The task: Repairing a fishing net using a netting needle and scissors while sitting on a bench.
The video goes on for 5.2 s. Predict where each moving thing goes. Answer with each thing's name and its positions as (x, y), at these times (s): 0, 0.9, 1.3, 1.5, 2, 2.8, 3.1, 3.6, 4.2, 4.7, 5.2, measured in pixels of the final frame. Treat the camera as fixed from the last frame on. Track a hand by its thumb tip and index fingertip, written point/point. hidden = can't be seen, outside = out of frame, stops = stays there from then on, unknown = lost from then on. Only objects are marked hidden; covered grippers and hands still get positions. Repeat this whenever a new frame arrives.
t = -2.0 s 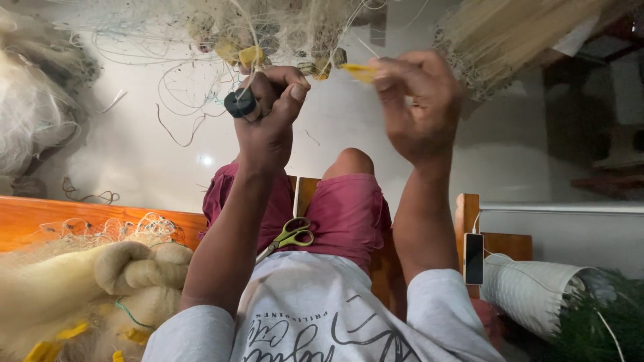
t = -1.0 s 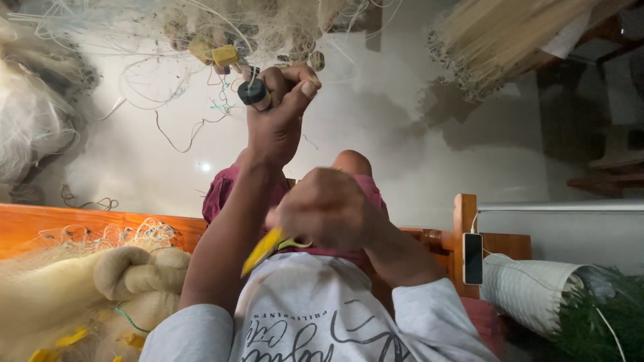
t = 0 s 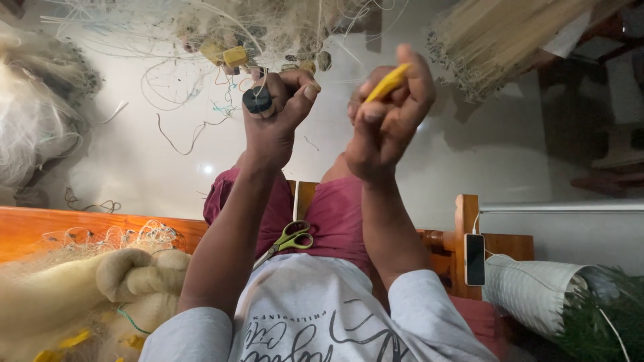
yellow netting needle: (386, 84) (346, 184) (337, 156) (341, 172) (320, 187) (321, 94) (296, 119) (373, 130) (482, 215) (365, 226) (340, 91)
black and beige cylindrical net float: (259, 101) (249, 99) (252, 103) (241, 101) (227, 120) (231, 103) (243, 104) (260, 114) (267, 109) (259, 88) (250, 104)
translucent fishing net with floats: (262, 28) (264, 35) (258, 35) (254, 29) (244, 28) (254, 25) (256, 26) (260, 28) (257, 27) (261, 20) (266, 23)
left hand: (311, 91)/(278, 111) (300, 89)/(270, 107) (308, 94)/(273, 114) (291, 91)/(264, 113) (246, 108)/(260, 121) (237, 79)/(265, 124) (247, 87)/(278, 123) (303, 114)/(289, 129) (327, 100)/(311, 93) (307, 71)/(296, 89) (282, 96)/(292, 111)
right hand: (375, 103)/(402, 55) (337, 183)/(327, 197) (328, 161)/(333, 178) (329, 173)/(331, 193) (329, 194)/(306, 190) (327, 98)/(332, 79) (297, 126)/(284, 119) (358, 146)/(351, 128) (436, 216)/(406, 193) (323, 233)/(304, 211) (351, 97)/(352, 78)

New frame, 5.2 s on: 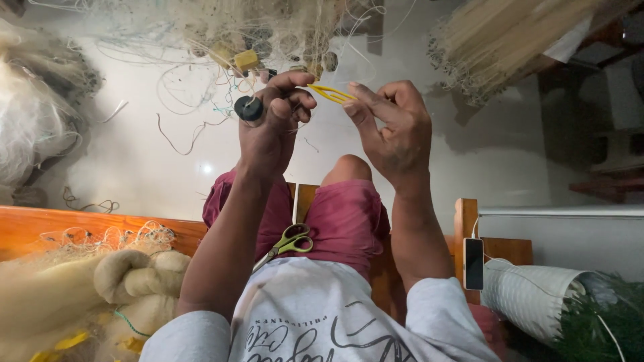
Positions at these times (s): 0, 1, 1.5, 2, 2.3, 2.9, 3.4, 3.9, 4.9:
yellow netting needle: (340, 97) (414, 170) (494, 250) (494, 222) (420, 126) (401, 113) (427, 132) (421, 136) (389, 86)
black and beige cylindrical net float: (250, 110) (253, 115) (262, 115) (276, 99) (265, 96) (279, 96) (320, 81) (306, 93) (279, 116)
translucent fishing net with floats: (267, 28) (270, 36) (267, 31) (266, 29) (270, 30) (278, 24) (283, 18) (281, 17) (268, 30)
left hand: (283, 102)/(292, 116) (266, 114)/(285, 134) (315, 117)/(286, 130) (327, 86)/(310, 100) (321, 94)/(291, 110) (316, 102)/(304, 108) (346, 83)/(333, 69) (341, 51)/(350, 41) (303, 112)/(300, 74)
right hand: (352, 103)/(353, 84) (400, 168)/(392, 169) (434, 239)/(411, 234) (435, 208)/(434, 208) (403, 120)/(386, 119) (374, 91)/(368, 88) (407, 109)/(398, 109) (399, 115)/(392, 117) (409, 100)/(396, 66)

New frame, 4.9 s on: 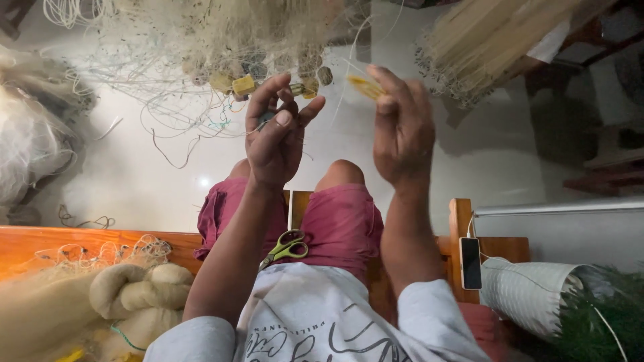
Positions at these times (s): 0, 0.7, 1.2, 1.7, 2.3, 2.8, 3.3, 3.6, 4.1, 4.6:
yellow netting needle: (368, 88) (317, 70) (266, 345) (345, 118) (323, 105) (307, 127) (288, 244) (288, 240) (286, 239) (292, 242)
black and beige cylindrical net float: (266, 122) (273, 125) (269, 110) (250, 107) (273, 115) hidden hidden hidden hidden hidden
translucent fishing net with floats: (252, 40) (237, 39) (243, 35) (232, 38) (233, 40) (238, 43) (245, 44) (249, 46) (248, 46) (241, 48)
left hand: (289, 117)/(284, 80) (269, 119)/(290, 80) (302, 114)/(281, 72) (248, 117)/(267, 77) (250, 96)/(288, 83) (271, 95)/(283, 79) (270, 102)/(276, 79) (266, 104)/(276, 81) (267, 106)/(273, 82) (264, 109)/(270, 87)
right hand: (387, 101)/(374, 70) (303, 103)/(285, 35) (245, 323)/(230, 327) (358, 131)/(349, 109) (307, 134)/(315, 68) (311, 146)/(307, 141) (288, 220)/(270, 208) (284, 226)/(272, 209) (287, 224)/(271, 212) (292, 228)/(271, 219)

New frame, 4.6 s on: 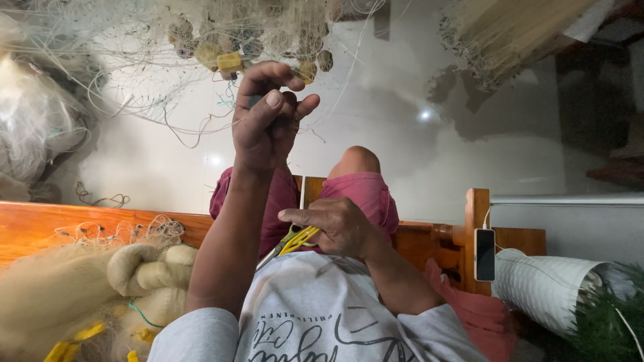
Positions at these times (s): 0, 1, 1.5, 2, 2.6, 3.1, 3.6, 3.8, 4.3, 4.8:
yellow netting needle: (304, 236) (344, 247) (374, 54) (335, 36) (479, 78) (436, 165) (390, 226) (369, 244) (391, 91) (398, 91)
black and beige cylindrical net float: hidden (262, 81) (258, 62) (274, 61) (294, 59) (285, 66) (294, 70) (301, 63) (297, 94) (267, 98)
translucent fishing net with floats: (254, 28) (254, 20) (253, 5) outside (257, 5) (268, 12) (283, 14) (281, 11) (289, 16) (268, 14)
left hand: (278, 98)/(285, 72) (288, 67)/(287, 56) (284, 44)/(287, 43) (296, 42)/(293, 45) (325, 44)/(324, 51) (313, 53)/(310, 57) (333, 63)/(318, 57) (337, 56)/(323, 54) (278, 63)/(321, 62) (228, 72)/(280, 100)
right hand: (305, 221)/(283, 213) (319, 225)/(312, 206) (396, 55)/(394, 26) (355, 23)/(357, 21) (454, 79)/(442, 60) (430, 180)/(426, 157) (368, 224)/(354, 214) (341, 234)/(336, 225) (391, 99)/(343, 91) (357, 81)/(346, 78)

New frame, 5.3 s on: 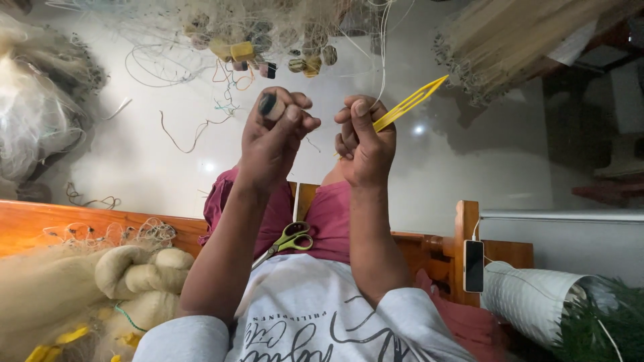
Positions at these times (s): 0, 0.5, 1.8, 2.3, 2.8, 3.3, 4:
yellow netting needle: (392, 115) (384, 117) (304, 129) (343, 170) (364, 24) (272, 37) (307, 62)
black and beige cylindrical net float: (271, 107) (241, 96) (251, 83) (222, 86) (257, 98) (249, 104) (220, 86)
translucent fishing net with floats: (267, 25) (258, 25) (249, 20) (240, 25) (246, 35) (188, 39) (251, 29)
left hand: (294, 110)/(289, 102) (262, 91)/(275, 99) (273, 79)/(286, 91) (239, 86)/(267, 85) (271, 105)/(282, 90) (290, 98)/(270, 88) (245, 65)/(252, 75)
right hand: (359, 103)/(352, 101) (346, 111)/(342, 106) (284, 131)/(276, 113) (344, 189)/(336, 174) (324, 9)/(358, 69) (246, 54)/(209, 41) (328, 56)/(331, 41)

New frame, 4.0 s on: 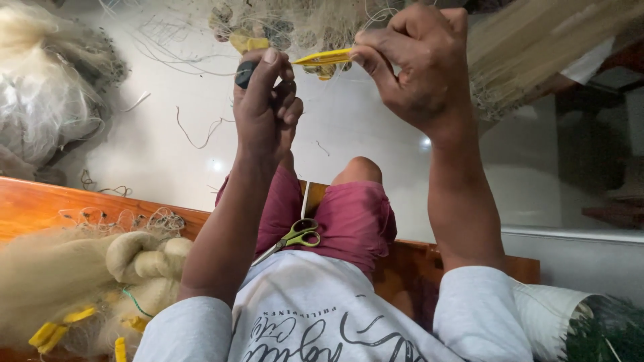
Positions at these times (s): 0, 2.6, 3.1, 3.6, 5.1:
yellow netting needle: (332, 56) hidden hidden hidden (332, 91)
black and beige cylindrical net float: (248, 74) (273, 80) (254, 61) (248, 89) (251, 106)
translucent fishing net with floats: (282, 22) (295, 26) (295, 20) (290, 25) (284, 25)
left hand: (273, 55)/(278, 67) (303, 96)/(297, 85) (283, 58)/(288, 69) (270, 82)/(275, 91) (269, 86)/(277, 104)

